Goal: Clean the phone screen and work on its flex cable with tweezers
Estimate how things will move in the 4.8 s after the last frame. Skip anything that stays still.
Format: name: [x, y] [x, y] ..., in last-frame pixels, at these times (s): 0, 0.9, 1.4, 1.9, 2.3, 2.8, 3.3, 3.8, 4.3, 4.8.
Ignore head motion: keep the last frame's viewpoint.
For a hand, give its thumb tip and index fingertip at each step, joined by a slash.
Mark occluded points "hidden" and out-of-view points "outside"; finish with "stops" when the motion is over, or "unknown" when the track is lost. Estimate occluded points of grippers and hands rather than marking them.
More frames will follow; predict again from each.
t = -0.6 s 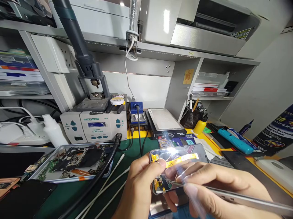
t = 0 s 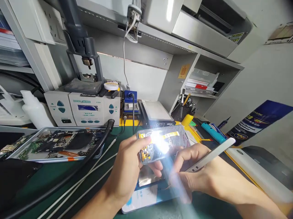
metal tweezers: [206, 159] [197, 164] [200, 168] [202, 170] [202, 169] [210, 161] [207, 167] [207, 170] [200, 177] [196, 178]
left hand: [153, 136]/[160, 145] [150, 135]/[156, 146] [151, 135]/[157, 146] [151, 135]/[159, 145] [150, 135]/[158, 145] [155, 138]/[162, 143] [155, 138]/[162, 149] [154, 139]/[161, 151] [157, 138]/[156, 150] [156, 139]/[158, 148]
right hand: [173, 181]/[177, 187] [166, 186]/[166, 186] [165, 186]/[167, 184] [170, 188]/[168, 189] [168, 185]/[166, 188] [171, 164]/[171, 156] [168, 168]/[164, 163] [169, 169]/[164, 167] [170, 170]/[161, 167] [169, 172]/[163, 167]

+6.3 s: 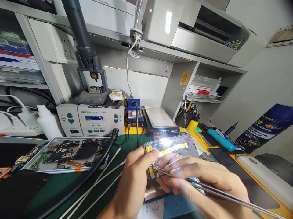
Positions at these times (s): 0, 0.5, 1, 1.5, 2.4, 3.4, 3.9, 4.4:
phone screen with yellow flex cable: [171, 155] [172, 154] [173, 154] [173, 155] [174, 156] [172, 162] stops
metal tweezers: [213, 190] [216, 188] [218, 175] [216, 172] [214, 192] [213, 187] [214, 187] [216, 188]
left hand: [161, 147]/[163, 159] [162, 148]/[165, 160] [163, 148]/[172, 155] [163, 148]/[172, 151] [164, 151]/[168, 159] [162, 151]/[171, 164] [164, 151]/[173, 167] [164, 152]/[171, 167]
right hand: [177, 184]/[174, 183] [175, 184]/[172, 188] [175, 171]/[175, 178] [176, 169]/[175, 172] [175, 184]/[172, 183] [177, 187]/[173, 181] stops

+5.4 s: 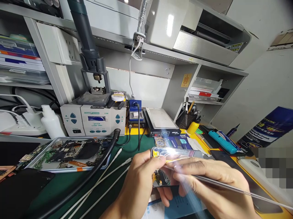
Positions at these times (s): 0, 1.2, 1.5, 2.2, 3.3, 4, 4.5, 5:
phone screen with yellow flex cable: [176, 164] [175, 164] [176, 164] [175, 163] [175, 163] [174, 162] [173, 150] [161, 152]
metal tweezers: [220, 184] [216, 185] [216, 184] [215, 190] [216, 190] [220, 187] [233, 193] [276, 193]
left hand: [166, 154]/[175, 168] [166, 155]/[174, 170] [166, 155]/[174, 168] [165, 153]/[173, 170] [164, 152]/[173, 167] [163, 152]/[173, 162] [162, 144]/[171, 149] [145, 147]/[149, 147]
right hand: [178, 177]/[172, 176] [179, 188]/[172, 189] [177, 184]/[172, 184] [180, 182]/[171, 182] [183, 179]/[176, 176] [180, 183]/[178, 180] [201, 178]/[198, 181] [206, 155]/[210, 153]

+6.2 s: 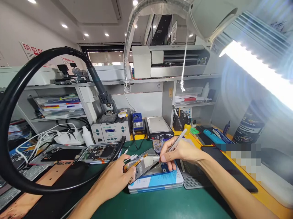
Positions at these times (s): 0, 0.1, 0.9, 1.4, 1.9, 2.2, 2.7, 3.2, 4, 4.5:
phone screen with yellow flex cable: [144, 166] [145, 166] [145, 162] [143, 154] stops
metal tweezers: [173, 147] [172, 147] [167, 153] [166, 153] [165, 153] [166, 152] [166, 153] [166, 148] [167, 145] [167, 145]
left hand: [137, 164]/[136, 163] [135, 162]/[134, 161] [140, 145]/[141, 139] [139, 149]/[142, 144] [140, 151]/[143, 147] [141, 152]/[144, 148] [141, 153]/[144, 149] [143, 156]/[147, 156] [151, 159]/[151, 166] [151, 159]/[151, 165]
right hand: [161, 160]/[162, 160] [161, 162]/[162, 162] [155, 166]/[158, 166] [156, 164]/[157, 165] [154, 164]/[157, 166] [154, 165]/[157, 164] [154, 165]/[157, 167] [155, 159]/[157, 161] [156, 151]/[157, 153] [155, 149]/[157, 153]

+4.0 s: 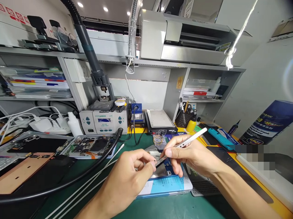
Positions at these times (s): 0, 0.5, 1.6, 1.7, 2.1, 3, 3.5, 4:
metal tweezers: [181, 146] [181, 146] [189, 148] [189, 148] [187, 146] [181, 144] [179, 143] [182, 144]
left hand: [158, 162]/[157, 170] [158, 162]/[156, 169] [150, 155]/[152, 164] [150, 153]/[151, 166] [151, 153]/[150, 168] [154, 157]/[155, 169] [156, 163]/[156, 166] [152, 157]/[152, 168]
right hand: [166, 152]/[165, 155] [166, 151]/[165, 154] [166, 159]/[165, 157] [166, 159]/[165, 156] [167, 155]/[166, 154] [164, 148]/[168, 153] [163, 147]/[167, 155] [165, 149]/[166, 154]

